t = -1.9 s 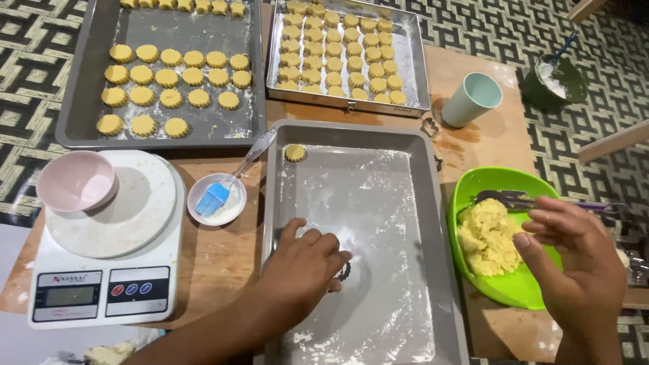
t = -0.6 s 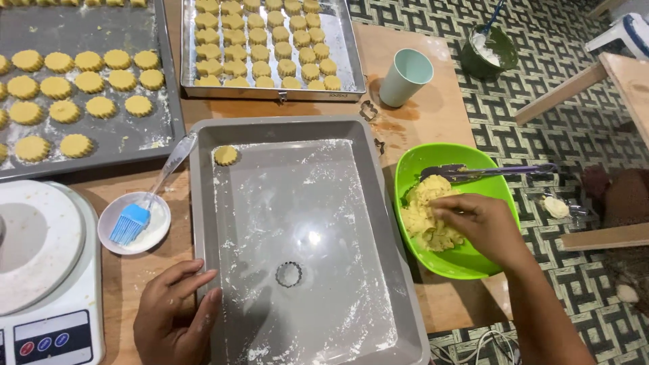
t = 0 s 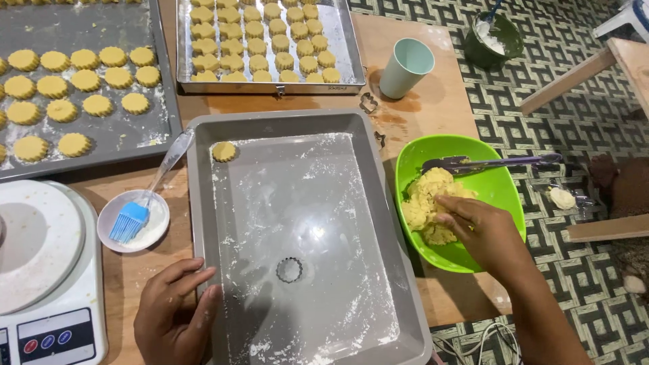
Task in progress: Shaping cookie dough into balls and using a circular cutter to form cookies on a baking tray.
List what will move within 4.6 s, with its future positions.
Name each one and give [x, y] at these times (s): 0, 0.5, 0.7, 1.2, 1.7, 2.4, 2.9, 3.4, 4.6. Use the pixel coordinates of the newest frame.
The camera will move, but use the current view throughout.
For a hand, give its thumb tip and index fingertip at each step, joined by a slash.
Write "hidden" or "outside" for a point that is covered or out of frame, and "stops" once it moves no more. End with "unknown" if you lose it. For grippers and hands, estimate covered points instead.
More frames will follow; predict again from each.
left hand: [217, 285]/[208, 269] [217, 287]/[213, 271] [217, 290]/[212, 274] [269, 293]/[253, 247] [284, 302]/[271, 266] [285, 297]/[273, 265] [285, 297]/[274, 269] [281, 294]/[273, 269] [279, 294]/[274, 265]
right hand: [439, 222]/[437, 198] [438, 217]/[433, 207] [448, 206]/[445, 184] [303, 288]/[277, 264] [297, 284]/[277, 270] [292, 283]/[287, 277] [292, 288]/[282, 276] [288, 295]/[280, 278] [289, 273]/[276, 276]

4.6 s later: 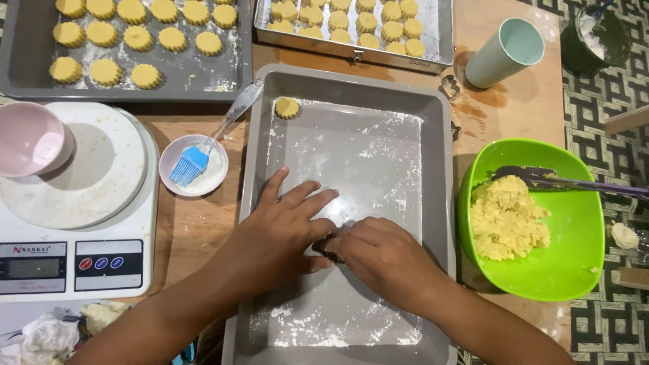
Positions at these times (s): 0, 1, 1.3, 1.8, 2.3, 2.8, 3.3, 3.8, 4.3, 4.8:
round fluted metal cookie cutter: [329, 248] [335, 239] [340, 236] stops
left hand: [320, 266]/[322, 236] [327, 249]/[321, 227] [317, 247]/[314, 207] [243, 270]/[246, 248] [246, 268]/[250, 250] [328, 328]/[328, 244] [330, 337]/[333, 247] [327, 335]/[336, 253] [325, 333]/[334, 258] [324, 333]/[334, 258]
right hand: [340, 249]/[326, 248] [350, 247]/[346, 238] [371, 248]/[355, 224] [340, 280]/[340, 232] [341, 280]/[333, 231] [351, 280]/[341, 227] [364, 259]/[339, 232] [356, 267]/[342, 238] [346, 279]/[336, 239] [346, 281]/[335, 242]

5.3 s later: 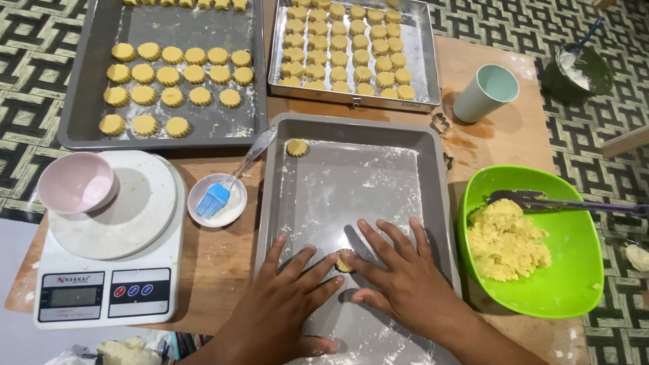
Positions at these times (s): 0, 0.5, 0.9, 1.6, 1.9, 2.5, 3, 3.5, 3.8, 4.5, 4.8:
left hand: [338, 353]/[341, 280] [340, 349]/[341, 279] [338, 347]/[343, 276] [338, 346]/[341, 278] [338, 347]/[342, 277] [339, 345]/[343, 276] [339, 346]/[344, 276] [338, 346]/[344, 277] [336, 345]/[343, 277] [338, 336]/[339, 277] [332, 333]/[340, 274]
right hand: [354, 297]/[344, 256] [353, 298]/[352, 256] [352, 295]/[355, 264] [353, 296]/[348, 249] [352, 299]/[347, 254] [354, 302]/[348, 261] [354, 304]/[347, 259] [355, 304]/[348, 250] [353, 306]/[347, 250] [518, 220]/[527, 205] [508, 228]/[521, 224]

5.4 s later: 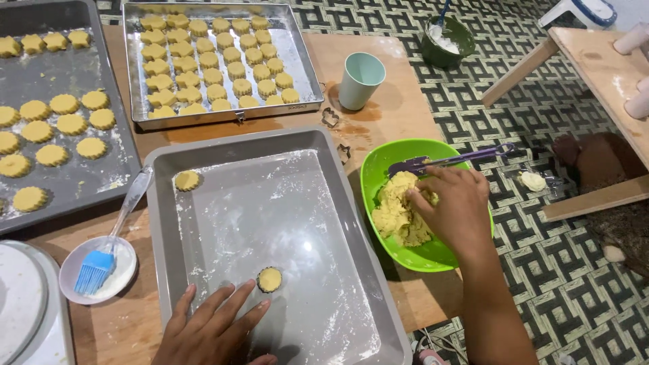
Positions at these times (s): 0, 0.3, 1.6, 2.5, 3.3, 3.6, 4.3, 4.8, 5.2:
right hand: [408, 193]/[415, 189] [418, 181]/[421, 178] [308, 286]/[261, 287] [314, 284]/[264, 282] [294, 286]/[260, 283] [308, 288]/[261, 282] [314, 281]/[265, 272] [320, 281]/[262, 280] [321, 275]/[258, 268]

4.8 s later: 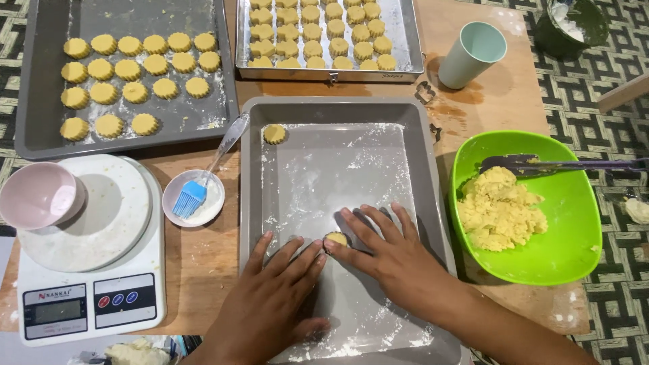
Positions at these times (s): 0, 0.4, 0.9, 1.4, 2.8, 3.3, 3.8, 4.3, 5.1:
small pinch of yellow dough: hidden hidden hidden hidden hidden [559, 203] [432, 244] [329, 239] hidden
right hand: [383, 261]/[330, 245] [388, 256]/[331, 233] [388, 257]/[327, 244] [387, 240]/[363, 229] [531, 225]/[534, 220] [560, 210]/[567, 206] [439, 252]/[430, 235] [340, 247]/[325, 238] [341, 248]/[338, 242]

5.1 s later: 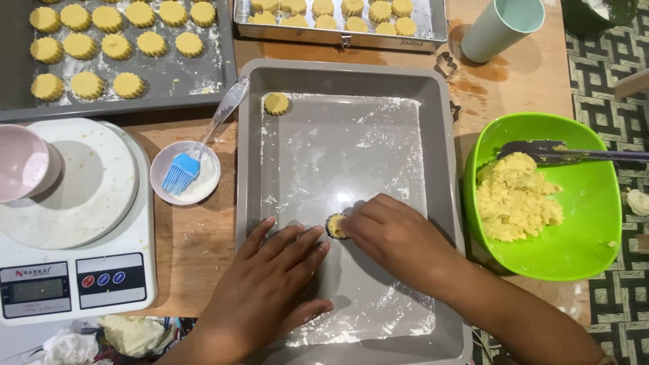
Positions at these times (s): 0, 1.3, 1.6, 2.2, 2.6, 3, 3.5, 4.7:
right hand: [348, 233]/[344, 226] [349, 271]/[337, 233] [351, 266]/[337, 228] [359, 262]/[341, 222] [346, 275]/[340, 221] [347, 275]/[335, 224] [347, 281]/[330, 234] [348, 267]/[336, 229]

